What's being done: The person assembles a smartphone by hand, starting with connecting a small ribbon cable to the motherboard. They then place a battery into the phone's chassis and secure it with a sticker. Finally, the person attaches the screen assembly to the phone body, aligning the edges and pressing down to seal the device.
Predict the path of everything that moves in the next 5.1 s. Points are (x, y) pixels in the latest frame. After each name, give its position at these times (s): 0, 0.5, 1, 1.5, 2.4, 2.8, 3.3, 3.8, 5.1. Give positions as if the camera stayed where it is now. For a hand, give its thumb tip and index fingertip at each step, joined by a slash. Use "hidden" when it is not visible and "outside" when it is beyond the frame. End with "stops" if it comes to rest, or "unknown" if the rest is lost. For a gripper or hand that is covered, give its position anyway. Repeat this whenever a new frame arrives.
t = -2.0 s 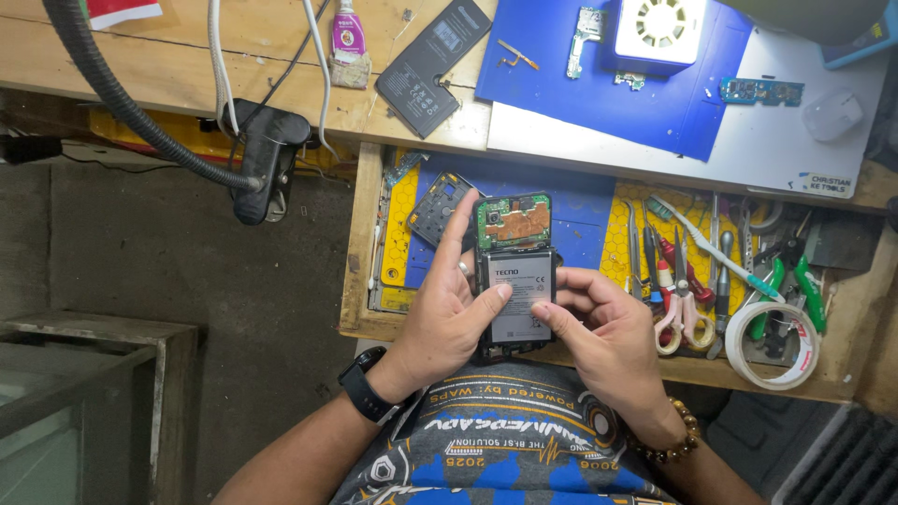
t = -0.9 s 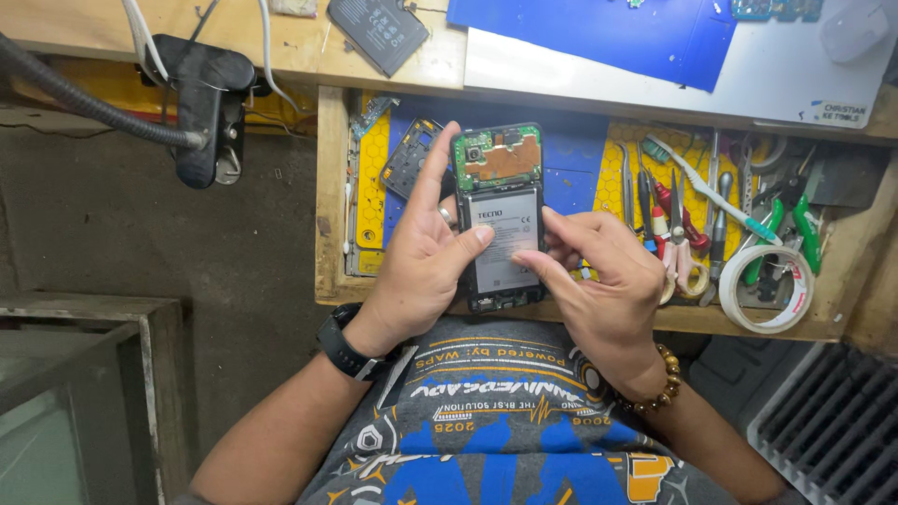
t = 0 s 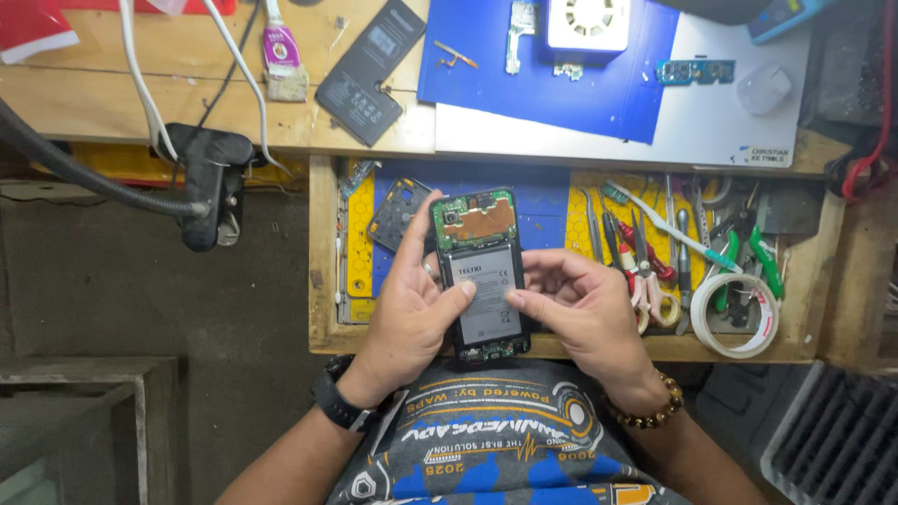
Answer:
opened smartphone with exposed motherboard and battery: (483, 275) (484, 290) (484, 296) stops
left hand: (470, 286)/(435, 194) (485, 291)/(471, 223) (488, 275)/(481, 238) (492, 274)/(481, 240) (491, 276)/(480, 242) (492, 277)/(481, 242) (497, 276)/(483, 248) stops
right hand: (517, 298)/(513, 263) (526, 265)/(517, 245) (523, 259)/(513, 246) (526, 258)/(516, 246) (524, 267)/(515, 251) (518, 267)/(514, 254) (520, 268)/(515, 255) (518, 269)/(513, 251) (514, 271)/(534, 232)

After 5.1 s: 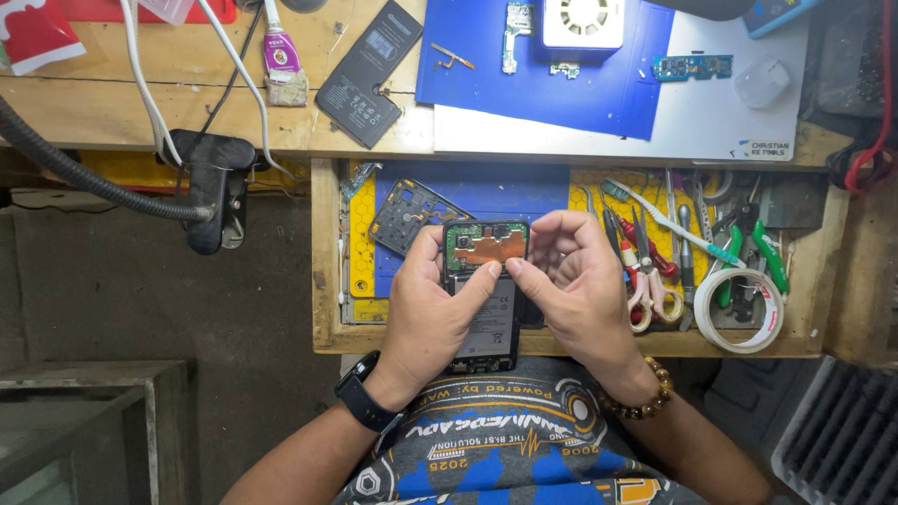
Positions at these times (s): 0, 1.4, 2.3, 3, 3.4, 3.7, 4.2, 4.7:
left hand: (495, 264)/(480, 242) (499, 264)/(487, 240) (503, 261)/(488, 236) (513, 261)/(489, 233) (514, 262)/(491, 235) (514, 265)/(495, 237) stops

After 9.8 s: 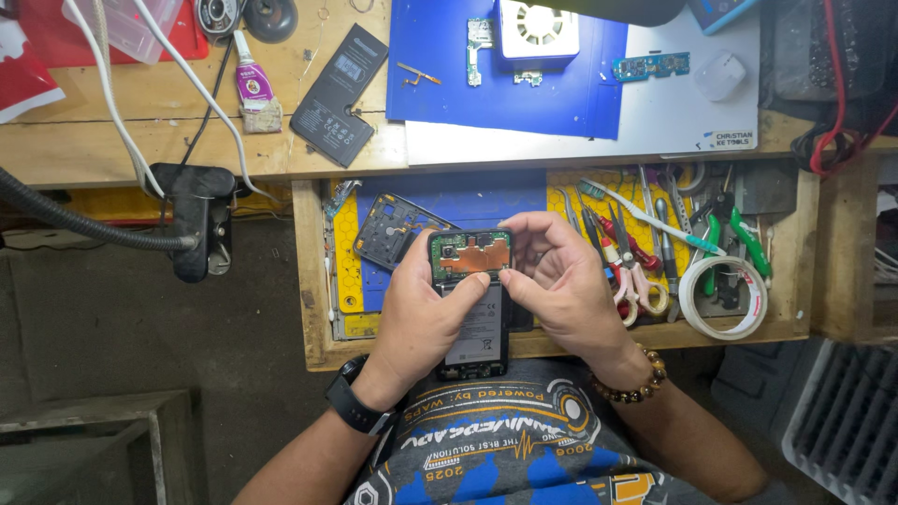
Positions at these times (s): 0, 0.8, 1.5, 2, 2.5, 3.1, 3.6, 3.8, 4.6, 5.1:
opened smartphone with exposed motherboard and battery: (471, 304) (477, 304) (465, 271) (480, 276) (488, 304) (473, 296) stops
left hand: (484, 277)/(473, 252) (488, 273)/(478, 250) (457, 239)/(440, 225) (463, 340)/(398, 204) (416, 304)/(438, 291) (428, 303)/(439, 287) (424, 308)/(434, 289) (425, 309)/(433, 290) (423, 317)/(433, 296) (432, 316)/(431, 300)
right hand: (500, 275)/(503, 230) (497, 275)/(505, 227) (460, 336)/(488, 246) (498, 346)/(490, 254) (536, 350)/(477, 284) (505, 316)/(489, 282) (504, 311)/(500, 304) (502, 321)/(495, 308) (501, 331)/(494, 314) (500, 327)/(494, 316)

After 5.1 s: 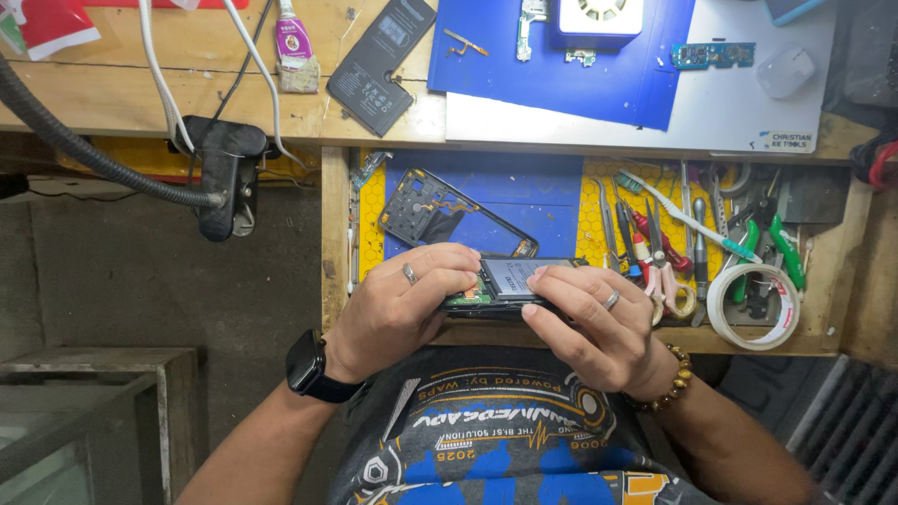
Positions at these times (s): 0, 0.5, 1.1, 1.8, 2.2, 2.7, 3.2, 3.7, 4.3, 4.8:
opened smartphone with exposed motherboard and battery: (507, 282) (500, 283) (493, 236) (495, 237) (492, 238) (493, 232) (495, 224) stops
left hand: (464, 295)/(466, 279) (464, 293)/(468, 277) (460, 250)/(458, 224) (456, 248)/(449, 223) (458, 250)/(456, 231) (459, 244)/(457, 223) (460, 233)/(460, 212) stops
right hand: (534, 314)/(532, 301) (537, 288)/(538, 282) (525, 247)/(532, 226) (511, 245)/(515, 219) (509, 245)/(507, 216) (510, 238)/(506, 207) (512, 227)/(506, 194) stops

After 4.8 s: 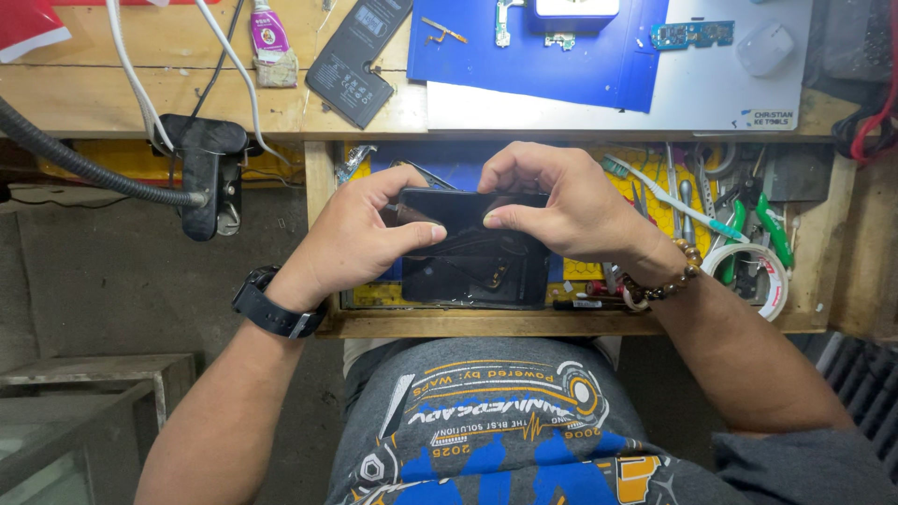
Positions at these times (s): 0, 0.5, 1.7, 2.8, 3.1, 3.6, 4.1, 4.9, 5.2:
opened smartphone with exposed motherboard and battery: (473, 220) (472, 221) (479, 219) (494, 228) (489, 240) (491, 242) stops
left hand: (440, 232)/(439, 211) (439, 232)/(438, 211) (452, 231)/(448, 212) (450, 243)/(447, 221) (461, 254)/(457, 231) (458, 262)/(462, 246) (458, 274)/(465, 255) stops
right hand: (489, 221)/(482, 192) (488, 222)/(480, 192) (502, 220)/(499, 187) (515, 234)/(517, 205) (510, 247)/(520, 226) (522, 252)/(530, 248) (529, 265)/(527, 263) stops

